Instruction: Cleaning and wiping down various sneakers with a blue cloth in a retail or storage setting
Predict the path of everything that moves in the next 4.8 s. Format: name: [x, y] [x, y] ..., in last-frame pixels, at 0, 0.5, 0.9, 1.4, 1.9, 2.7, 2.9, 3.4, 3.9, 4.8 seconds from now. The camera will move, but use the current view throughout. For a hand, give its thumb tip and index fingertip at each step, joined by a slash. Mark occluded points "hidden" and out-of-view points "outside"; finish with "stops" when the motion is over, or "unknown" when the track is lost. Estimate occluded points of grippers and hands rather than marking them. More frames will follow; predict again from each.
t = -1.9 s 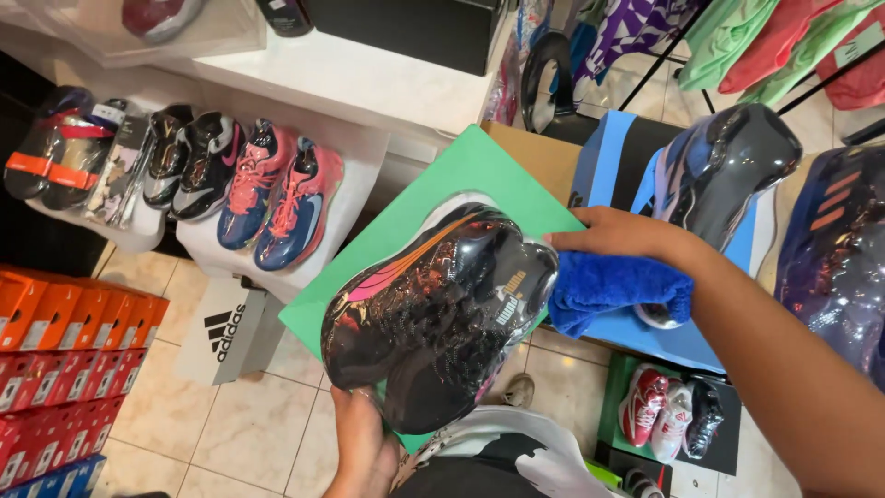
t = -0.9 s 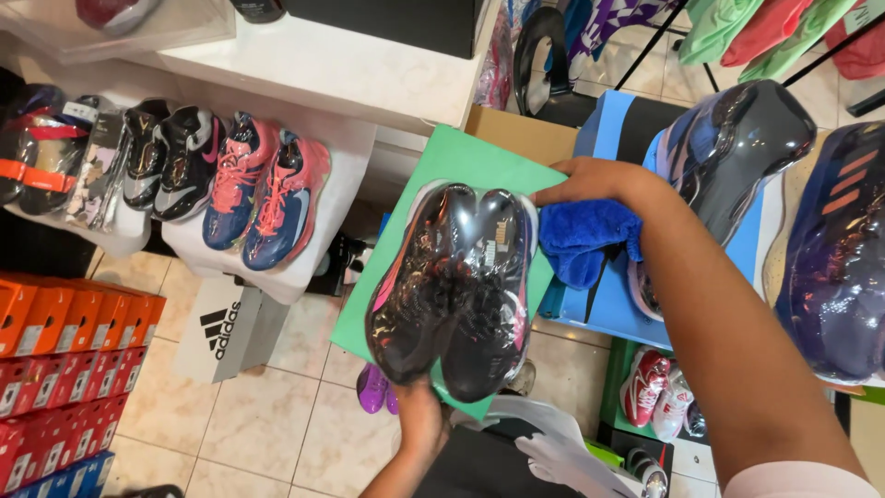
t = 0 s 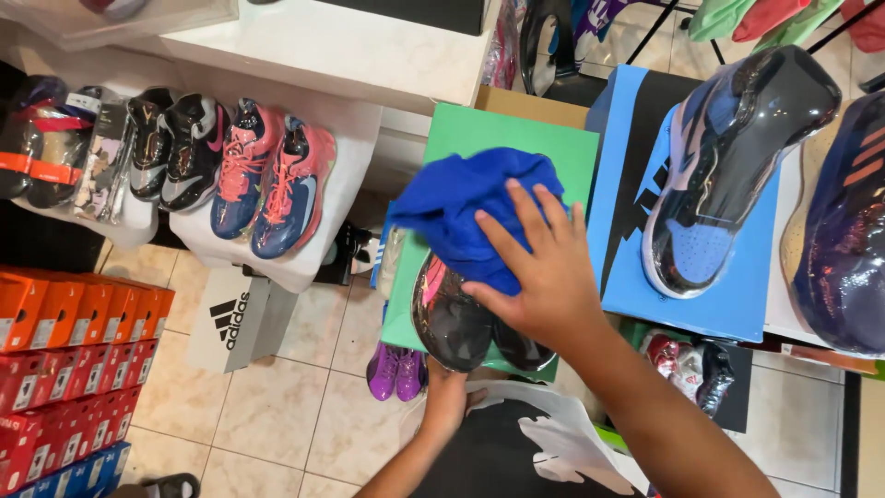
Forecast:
shrink-wrapped pair of black Puma sneakers: [491, 266] [488, 262] [491, 247] [500, 215] [505, 208] [518, 196] [528, 178] [547, 179] [539, 173] [533, 181]
blue cleaning cloth: [477, 210] [481, 212] [437, 253] [495, 196] [521, 181] [511, 131] [455, 190] [505, 132] [515, 165] [620, 161]
left hand: [474, 350]/[455, 333] [420, 347]/[385, 320] [425, 348]/[393, 315] [418, 348]/[395, 314] [450, 230]/[435, 200] [473, 173]/[475, 158] [477, 164]/[481, 152] [496, 162]/[496, 145] [494, 147]/[498, 137] [484, 149]/[492, 141]
right hand: [469, 285]/[484, 215] [482, 281]/[498, 229] [453, 321]/[443, 275] [464, 277]/[512, 204] [491, 252]/[548, 193] [503, 197]/[524, 138] [476, 252]/[477, 195] [513, 204]/[534, 147] [529, 193]/[562, 154] [608, 139]/[597, 154]

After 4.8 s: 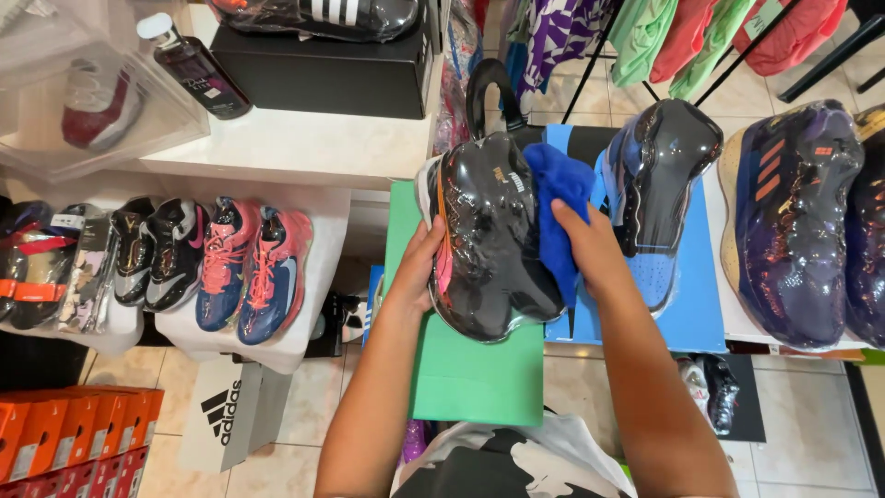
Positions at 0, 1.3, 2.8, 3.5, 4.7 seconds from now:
shrink-wrapped pair of black Puma sneakers: [489, 238] [477, 223] [486, 239] stops
blue cleaning cloth: [560, 210] [560, 235] [524, 160] [453, 164] [465, 177]
left hand: [441, 216]/[448, 207] [440, 194]/[441, 207] [449, 201]/[446, 213] [448, 203]/[460, 197] [441, 201]/[451, 195]
right hand: [545, 194]/[540, 207] [540, 255]/[561, 223] [516, 212]/[540, 170] [448, 224]/[453, 191] [494, 222]/[496, 171]

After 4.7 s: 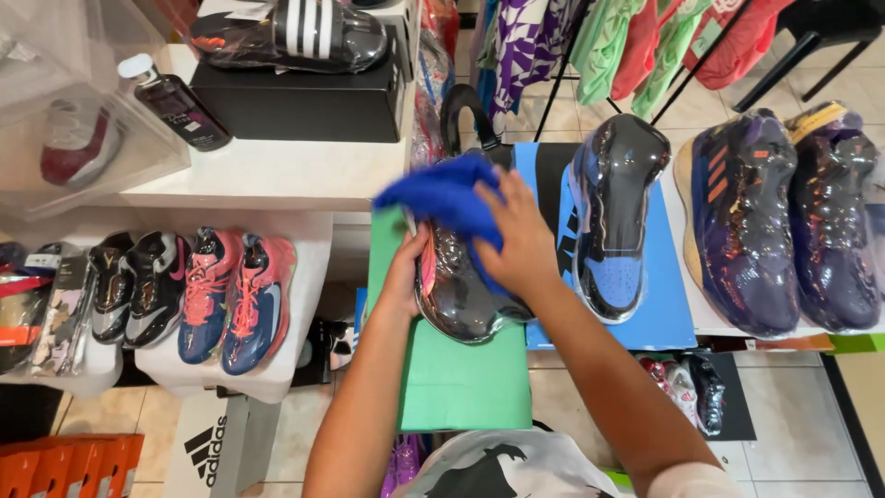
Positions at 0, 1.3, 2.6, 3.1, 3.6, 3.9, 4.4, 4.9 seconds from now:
blue cleaning cloth: [445, 198] [415, 274] [400, 216] [410, 317] [533, 195] [487, 157] [518, 181] [530, 241]
left hand: [424, 222]/[434, 216] [389, 204]/[391, 194] [440, 242]/[449, 237] [429, 237]/[422, 231] [428, 231]/[444, 232] [430, 232]/[443, 232] [433, 227]/[441, 224] [432, 221]/[430, 223]
right hand: [474, 239]/[474, 191] [454, 306]/[444, 254] [417, 254]/[417, 220] [455, 362]/[443, 309] [506, 178]/[508, 185] [477, 150]/[485, 161] [493, 173]/[498, 173] [500, 293]/[530, 246]

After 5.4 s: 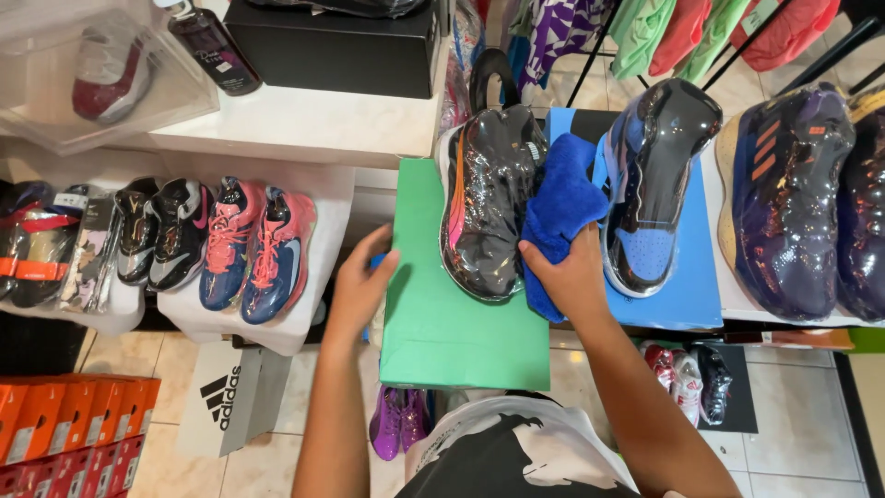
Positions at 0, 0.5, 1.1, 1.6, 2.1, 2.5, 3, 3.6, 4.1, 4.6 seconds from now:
shrink-wrapped pair of black Puma sneakers: [498, 203] [498, 203] [498, 203] [498, 203] [498, 203] [498, 203] [498, 203] [498, 203] [498, 203] [519, 205]
blue cleaning cloth: [561, 214] [571, 227] [572, 229] [576, 228] [578, 230] [577, 230] [593, 254] [520, 231] [562, 271] [642, 309]
left hand: [400, 253]/[388, 227] [417, 300]/[398, 255] [423, 302]/[405, 255] [422, 299]/[405, 252] [421, 301]/[405, 255] [424, 303]/[407, 255] [418, 288]/[403, 256] [376, 308]/[385, 289] [384, 313]/[383, 283] [537, 323]/[532, 285]
right hand: [522, 247]/[568, 206] [533, 257]/[569, 222] [539, 253]/[566, 226] [542, 251]/[567, 228] [544, 252]/[569, 230] [543, 253]/[567, 233] [556, 287]/[596, 259] [506, 298]/[529, 254] [552, 314]/[597, 274] [635, 340]/[676, 312]

